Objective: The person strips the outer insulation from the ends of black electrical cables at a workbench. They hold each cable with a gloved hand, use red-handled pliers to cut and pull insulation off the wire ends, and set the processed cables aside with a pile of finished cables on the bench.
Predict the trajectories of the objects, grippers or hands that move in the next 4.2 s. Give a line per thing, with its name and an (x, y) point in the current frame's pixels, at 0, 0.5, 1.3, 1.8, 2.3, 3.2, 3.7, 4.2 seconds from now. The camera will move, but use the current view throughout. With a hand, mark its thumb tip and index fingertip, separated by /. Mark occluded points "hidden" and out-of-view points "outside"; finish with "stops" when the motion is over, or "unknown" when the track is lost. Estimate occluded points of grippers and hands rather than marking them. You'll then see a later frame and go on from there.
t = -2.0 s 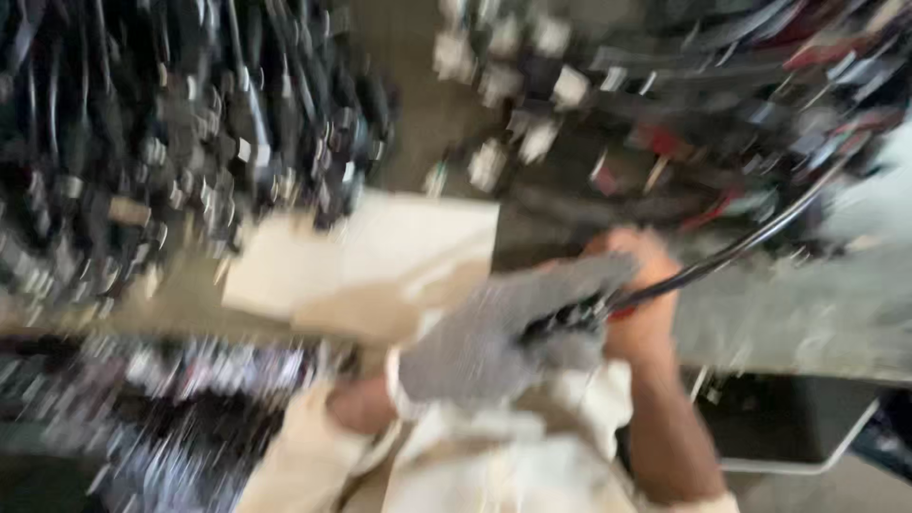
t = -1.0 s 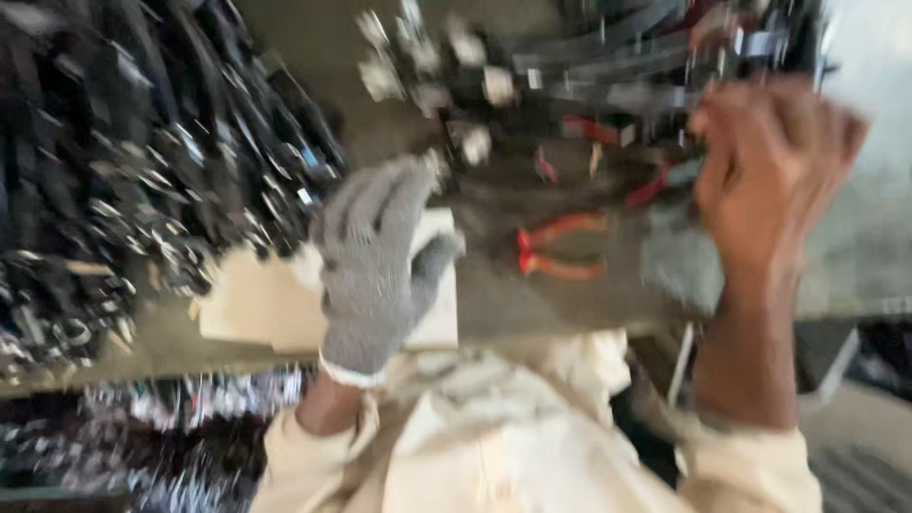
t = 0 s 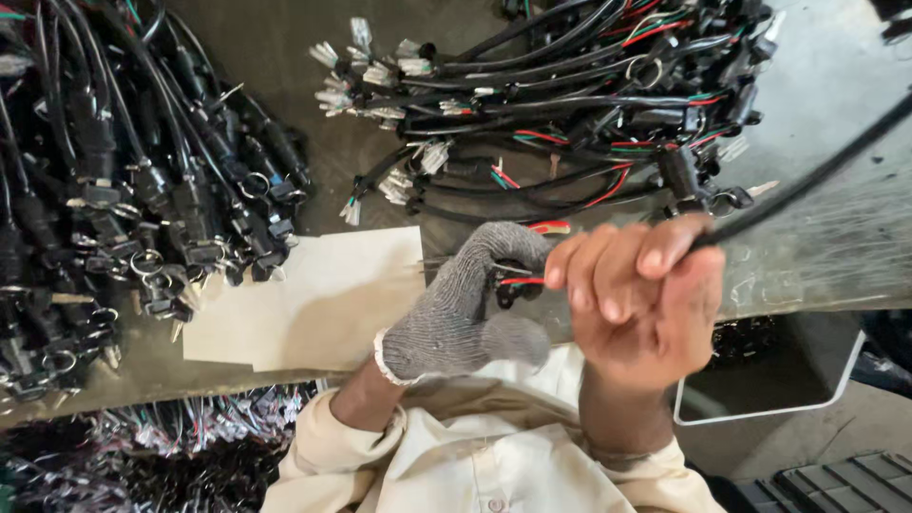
black cable with key switch: (698, 242) (573, 356) (642, 382) (584, 234) (446, 291) (410, 245) (400, 286) (432, 412)
left hand: (543, 313)/(538, 256) (552, 275)/(535, 204) (589, 406)/(596, 393) (483, 314)/(509, 256) (514, 286)/(496, 242) (494, 288)/(476, 232) (505, 320)/(505, 258) (485, 377)/(514, 338)
right hand: (700, 273)/(637, 284) (583, 388)/(550, 368) (695, 392)/(639, 343) (722, 255)/(687, 198) (533, 278)/(541, 230) (519, 285)/(510, 246) (515, 281)/(493, 276) (512, 369)/(460, 343)

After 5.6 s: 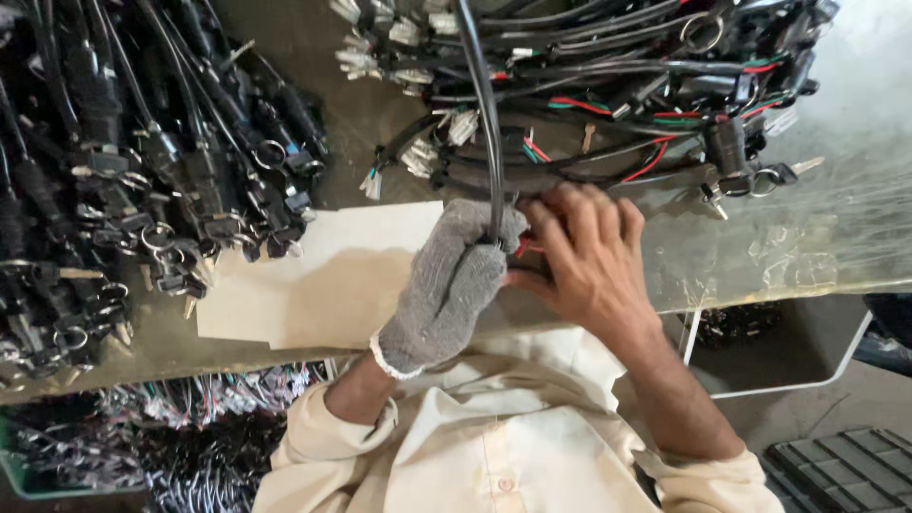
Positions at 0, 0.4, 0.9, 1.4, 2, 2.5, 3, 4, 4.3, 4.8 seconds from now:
red-handled needle-nose pliers: (524, 239) (611, 219) (561, 271) (549, 270) (556, 282) (546, 267) (536, 237) (551, 231) stops
black cable with key switch: (493, 164) (557, 179) (603, 221) (573, 194) (606, 201) (620, 266) (346, 216) hidden hidden hidden
black cable with key switch: hidden hidden hidden hidden hidden hidden hidden (685, 87) (796, 98) (815, 215)
left hand: (496, 254)/(505, 226) (508, 272)/(522, 248) (513, 291)/(528, 217) (523, 309)/(505, 225) (495, 291)/(514, 233) (525, 346)/(543, 259) (394, 249)/(363, 187) (394, 165)/(346, 105) (288, 168)/(259, 160) (367, 157)/(349, 119)
right hand: (511, 283)/(538, 218) (611, 239)/(601, 203) (541, 260)/(556, 238) (537, 276)/(538, 235) (541, 285)/(555, 255) (497, 286)/(540, 275) (511, 251)/(554, 197) (714, 99)/(706, 96) (856, 108)/(820, 116) outside/(909, 241)

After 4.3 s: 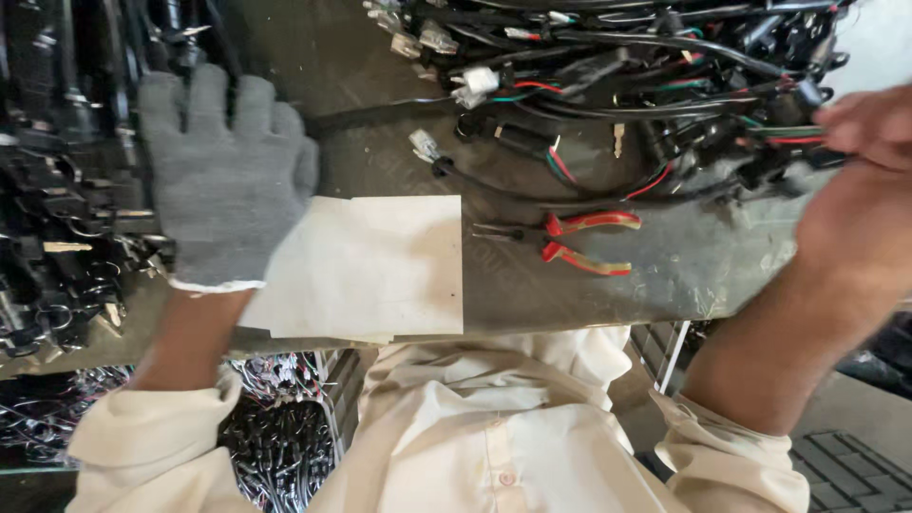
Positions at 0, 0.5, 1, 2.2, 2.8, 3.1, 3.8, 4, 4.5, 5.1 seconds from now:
black cable with key switch: (826, 114) (833, 232) (755, 299) (468, 306) (705, 407) (681, 276) (416, 254) (420, 261) (419, 217) (449, 179)
left hand: (298, 151)/(268, 140) (382, 145)/(366, 104) (546, 284)/(550, 206) (394, 297)/(450, 281) (658, 423)/(670, 390) (561, 287)/(564, 268) (513, 275)/(481, 221) (537, 284)/(521, 243) (529, 269)/(513, 211) (527, 250)/(501, 181)
right hand: (888, 128)/(849, 134) outside (843, 300)/(767, 326) (506, 321)/(524, 320) outside/(863, 448) outside (548, 276)/(550, 218) (548, 275)/(546, 224) (540, 263)/(536, 218) (541, 252)/(535, 210)

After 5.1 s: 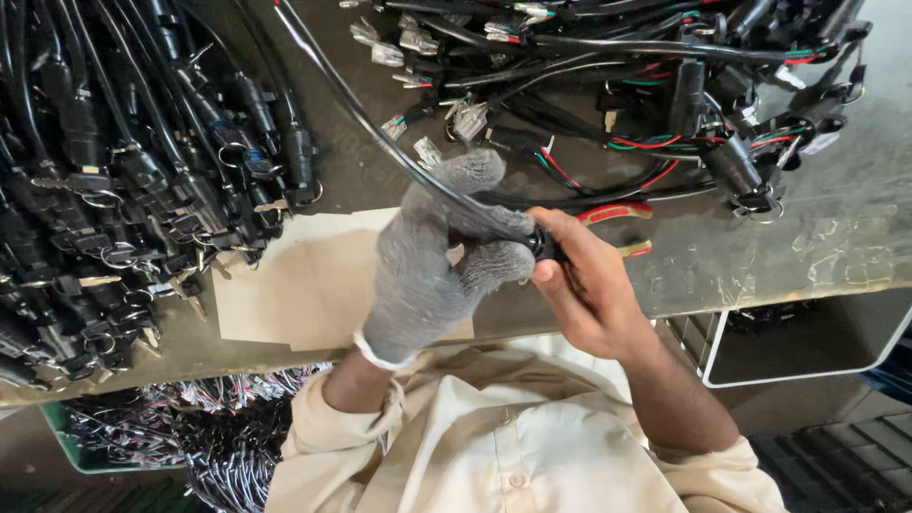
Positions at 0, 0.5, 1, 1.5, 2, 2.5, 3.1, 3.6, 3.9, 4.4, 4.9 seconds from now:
red-handled needle-nose pliers: (593, 228) (593, 228) (593, 228) (573, 239) (679, 258) (572, 283) (560, 276) (574, 284) (582, 287) (571, 283) (572, 274)
black cable with key switch: (442, 190) (426, 239) (468, 224) (443, 161) (544, 186) (611, 223) (598, 206) (621, 227) (631, 219) (623, 214) (616, 248)
left hand: (524, 257)/(492, 189) (537, 302)/(555, 244) (542, 313)/(544, 294) (466, 246)/(480, 211) (484, 284)/(516, 245) (510, 298)/(520, 221) (533, 319)/(501, 231) (538, 315)/(515, 236) (526, 296)/(521, 239) (518, 292)/(533, 228) (531, 316)/(534, 240)
right hand: (544, 254)/(536, 211) (544, 276)/(508, 252) (527, 316)/(486, 258) (526, 275)/(571, 207) (671, 273)/(623, 234) (520, 254)/(568, 238) (550, 279)/(544, 234) (566, 282)/(566, 248) (553, 271)/(577, 253) (555, 276)/(567, 244) (515, 251)/(546, 231)

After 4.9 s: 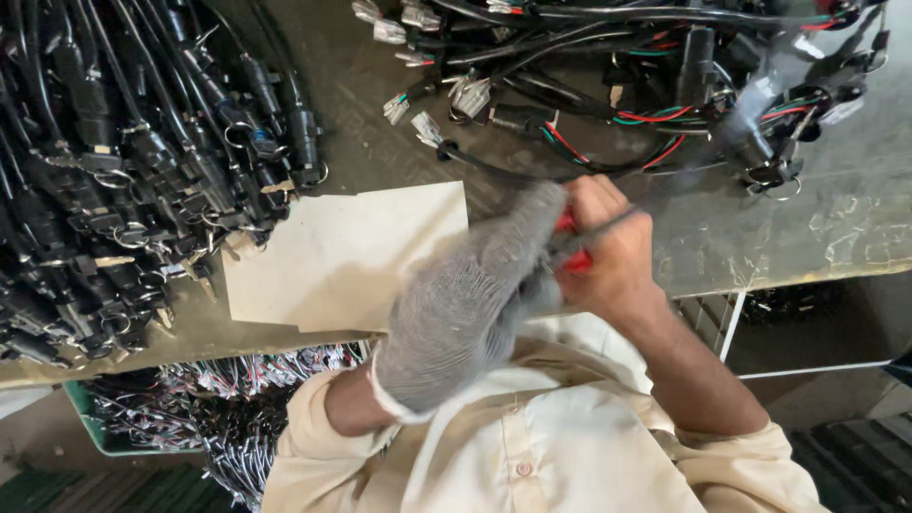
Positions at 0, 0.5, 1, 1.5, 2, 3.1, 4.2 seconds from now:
red-handled needle-nose pliers: (573, 245) (578, 186) stops
black cable with key switch: (620, 221) (222, 106) hidden hidden hidden hidden hidden
black cable with key switch: hidden (704, 12) (723, 285) (506, 259) (640, 293) (447, 231) (460, 221)
left hand: (533, 293)/(535, 213) (359, 172)/(240, 108) (648, 290)/(667, 253) (443, 201)/(501, 165) (608, 331)/(617, 312) (511, 246)/(496, 204) (560, 298)/(573, 227)
right hand: (519, 231)/(551, 210) (663, 57)/(706, 5) outside (544, 298)/(554, 284) (759, 321)/(664, 284) (546, 246)/(556, 196) (558, 276)/(528, 251)

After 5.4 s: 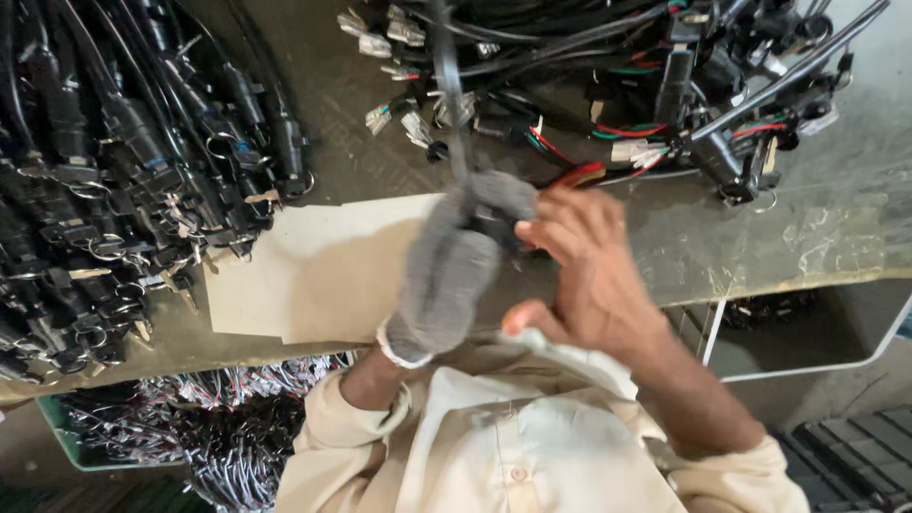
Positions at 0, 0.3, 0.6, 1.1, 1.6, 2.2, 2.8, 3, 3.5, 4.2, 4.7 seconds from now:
red-handled needle-nose pliers: (561, 192) (533, 235) (654, 224) (566, 252) (560, 264) (552, 279) (549, 253) (523, 238) (534, 237) stops
black cable with key switch: (460, 157) (480, 156) (571, 188) (599, 223) (585, 196) (598, 192) (547, 230) (138, 108) hidden hidden hidden
black cable with key switch: (784, 88) (784, 88) (784, 88) (784, 88) (784, 88) (784, 88) (784, 88) (784, 88) outside (476, 450) (465, 318)
left hand: (486, 247)/(507, 196) (468, 255)/(481, 216) (491, 291)/(517, 247) (496, 300)/(508, 245) (515, 294)/(489, 222) (513, 284)/(508, 233) (468, 289)/(451, 218) (261, 223)/(126, 167) (530, 260)/(518, 192) (567, 267)/(577, 223) (460, 340)/(486, 323)
right hand: (514, 307)/(544, 219) (523, 270)/(550, 205) (567, 230)/(575, 209) (518, 246)/(571, 235) (539, 263)/(555, 236) (541, 282)/(551, 241) (502, 237)/(548, 205) (587, 245)/(590, 203) outside (514, 436)/(506, 406) (522, 340)/(556, 294)

